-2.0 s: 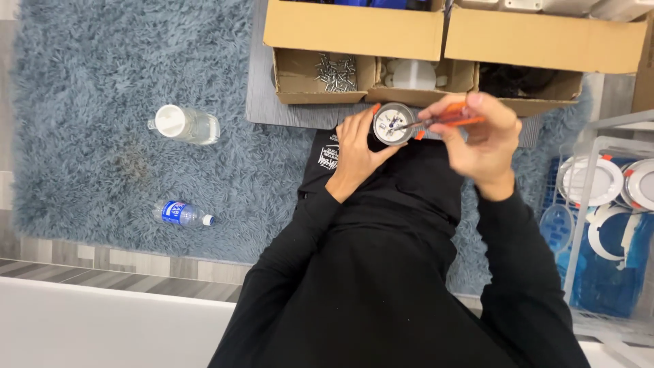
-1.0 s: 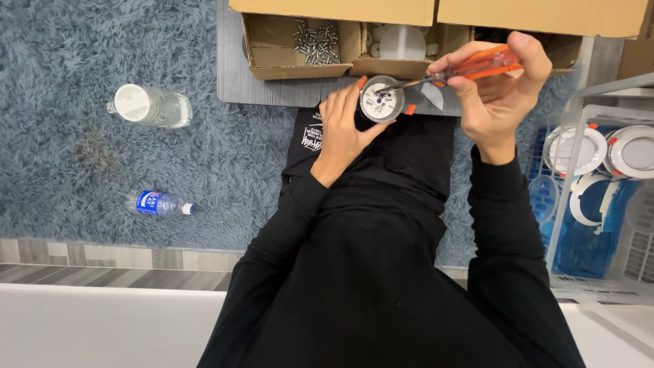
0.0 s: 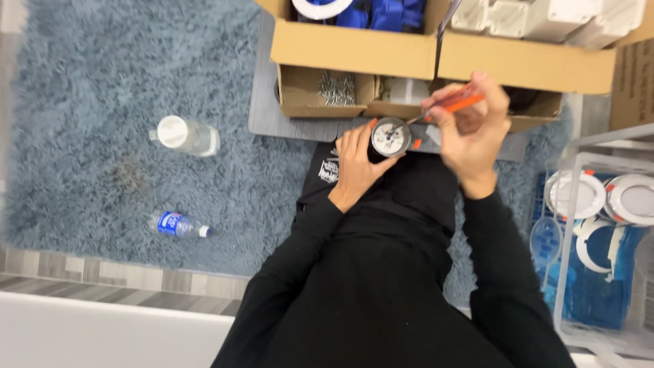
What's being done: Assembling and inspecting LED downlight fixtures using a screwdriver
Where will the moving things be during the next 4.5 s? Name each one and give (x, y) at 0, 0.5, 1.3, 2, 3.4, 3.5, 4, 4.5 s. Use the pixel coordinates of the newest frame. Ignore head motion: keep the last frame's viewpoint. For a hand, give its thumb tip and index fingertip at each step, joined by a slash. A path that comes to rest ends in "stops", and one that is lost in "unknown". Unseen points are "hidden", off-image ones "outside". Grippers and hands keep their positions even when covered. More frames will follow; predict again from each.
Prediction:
orange-handled screwdriver: (439, 111) (453, 126) (442, 171) (443, 179) (447, 204) (467, 207) (501, 215) (476, 206)
round metal LED housing with orange clips: (390, 137) (390, 140) (387, 155) (390, 170) (351, 158) (348, 154) (345, 145) (347, 145)
left hand: (402, 154)/(374, 122) (401, 158)/(375, 121) (403, 174)/(376, 114) (380, 187)/(355, 167) (345, 167)/(337, 127) (340, 164)/(331, 123) (343, 152)/(326, 113) (346, 153)/(326, 114)
right hand: (435, 105)/(475, 75) (450, 123)/(519, 86) (414, 177)/(419, 154) (406, 176)/(430, 177) (460, 190)/(437, 189) (497, 206)/(463, 196) (536, 239)/(555, 216) (506, 231)/(521, 207)

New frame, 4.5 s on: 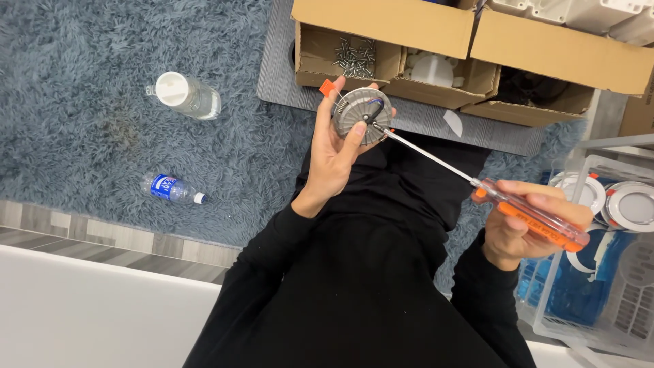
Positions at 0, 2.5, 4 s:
orange-handled screwdriver: (490, 192) (477, 193) (367, 193)
round metal LED housing with orange clips: (363, 116) (361, 110) (389, 150)
left hand: (362, 124)/(344, 79) (365, 124)/(351, 87) (385, 156)/(390, 113)
right hand: (520, 220)/(536, 197) (491, 219)/(514, 204) (370, 198)/(373, 177)

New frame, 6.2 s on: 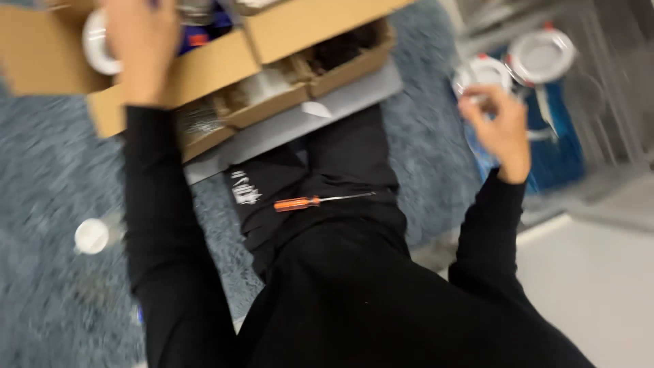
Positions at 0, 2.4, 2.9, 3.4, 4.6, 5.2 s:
round metal LED housing with orange clips: (196, 12) outside stops
round metal LED housing with orange clips: hidden hidden hidden hidden (294, 175) (293, 148)
white downlight trim ring: (540, 55) hidden hidden (531, 92) (300, 171) (284, 155)
frosted white diffuser disc: (540, 55) hidden hidden (529, 94) hidden (271, 163)
left hand: outside (346, 203)/(347, 194) (345, 201)/(346, 192) (336, 185)/(339, 168) (305, 208)/(271, 147) (254, 173)/(265, 121)

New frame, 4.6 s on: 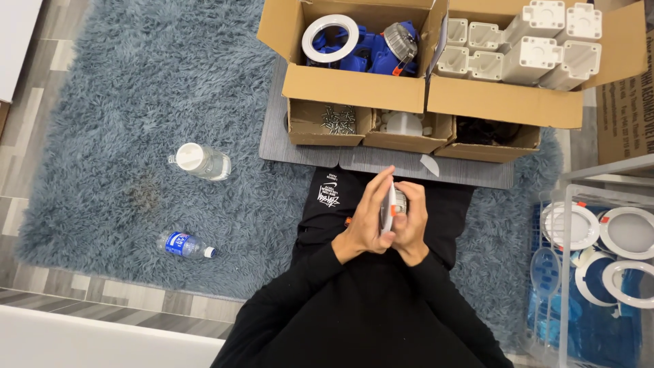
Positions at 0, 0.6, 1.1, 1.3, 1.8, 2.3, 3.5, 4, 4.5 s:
round metal LED housing with orange clips: (399, 206) (406, 185) (423, 175) (414, 171) (393, 165) stops
white downlight trim ring: (387, 206) (382, 187) (328, 177) (325, 176) (333, 182) (348, 189) (373, 200) (382, 197) (380, 190)
frosted white diffuser disc: hidden (379, 187) (326, 177) (324, 177) (332, 182) (348, 189) (410, 123) stops
left hand: (393, 238)/(389, 175) (364, 187)/(391, 153) (301, 162)/(335, 145) (288, 162)/(317, 151) (314, 171)/(329, 165) (331, 182)/(341, 179) (356, 204)/(370, 192) (347, 216)/(354, 166) (356, 206)/(361, 179)
right hand: (400, 216)/(399, 184) (408, 189)/(412, 167) (435, 183)/(437, 151) (420, 187)/(435, 154) (393, 180)/(409, 154) (405, 177)/(420, 157) (386, 201)/(385, 183) (395, 204)/(387, 187) (401, 196)/(409, 182)

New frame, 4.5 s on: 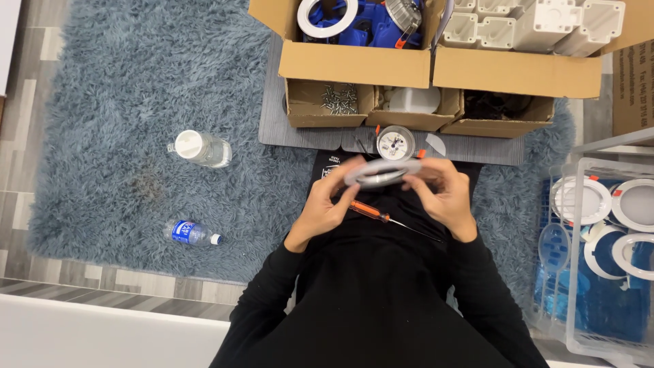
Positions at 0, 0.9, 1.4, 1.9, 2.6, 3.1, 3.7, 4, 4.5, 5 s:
orange-handled screwdriver: (385, 218) (385, 218) (385, 218) (380, 211) (502, 163) (463, 121) (439, 118) (431, 116) (430, 117) (452, 106)
white downlight trim ring: (382, 172) hidden hidden (318, 19) stops
right hand: (405, 177)/(413, 161) (391, 213)/(392, 203) (386, 221)/(384, 202) (371, 216)/(370, 204) (516, 171)/(571, 152) (474, 126)/(521, 106) (444, 131)/(467, 109) (435, 126)/(461, 101) (427, 124)/(459, 97) (450, 113)/(499, 87)

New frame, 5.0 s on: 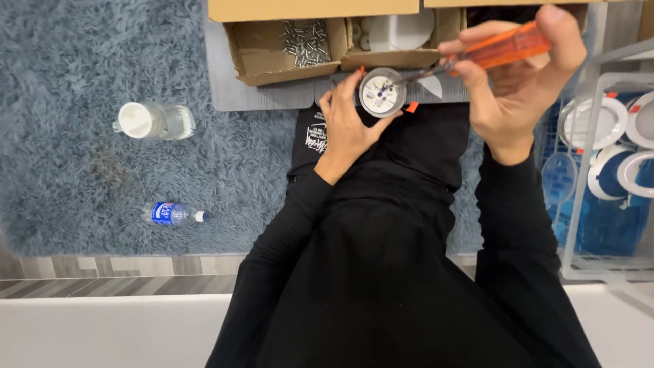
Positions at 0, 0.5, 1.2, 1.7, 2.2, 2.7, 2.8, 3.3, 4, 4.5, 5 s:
orange-handled screwdriver: (465, 59) (443, 58) (431, 52) (447, 75) (431, 74) (415, 91) (410, 101) (571, 147) (495, 151) (493, 158) (474, 192)
round metal LED housing with orange clips: (382, 92) (382, 92) (382, 92) (381, 92) (381, 92) (383, 92) (382, 95) (340, 121) (315, 110) (318, 109) (330, 109)
left hand: (400, 113)/(357, 75) (399, 112)/(357, 75) (399, 112)/(355, 74) (399, 113)/(357, 74) (398, 113)/(356, 74) (398, 113)/(360, 71) (398, 116)/(360, 70) (345, 147)/(328, 80) (276, 114)/(337, 81) (282, 115)/(338, 79) (302, 110)/(351, 83)
right hand: (457, 57)/(539, 17) (438, 56)/(502, 20) (419, 56)/(470, 16) (438, 87)/(502, 43) (430, 86)/(478, 41) (402, 107)/(439, 72) (399, 116)/(427, 84) (644, 156)/(583, 129) (527, 191)/(583, 162) (523, 186)/(599, 190) (565, 253)/(470, 201)

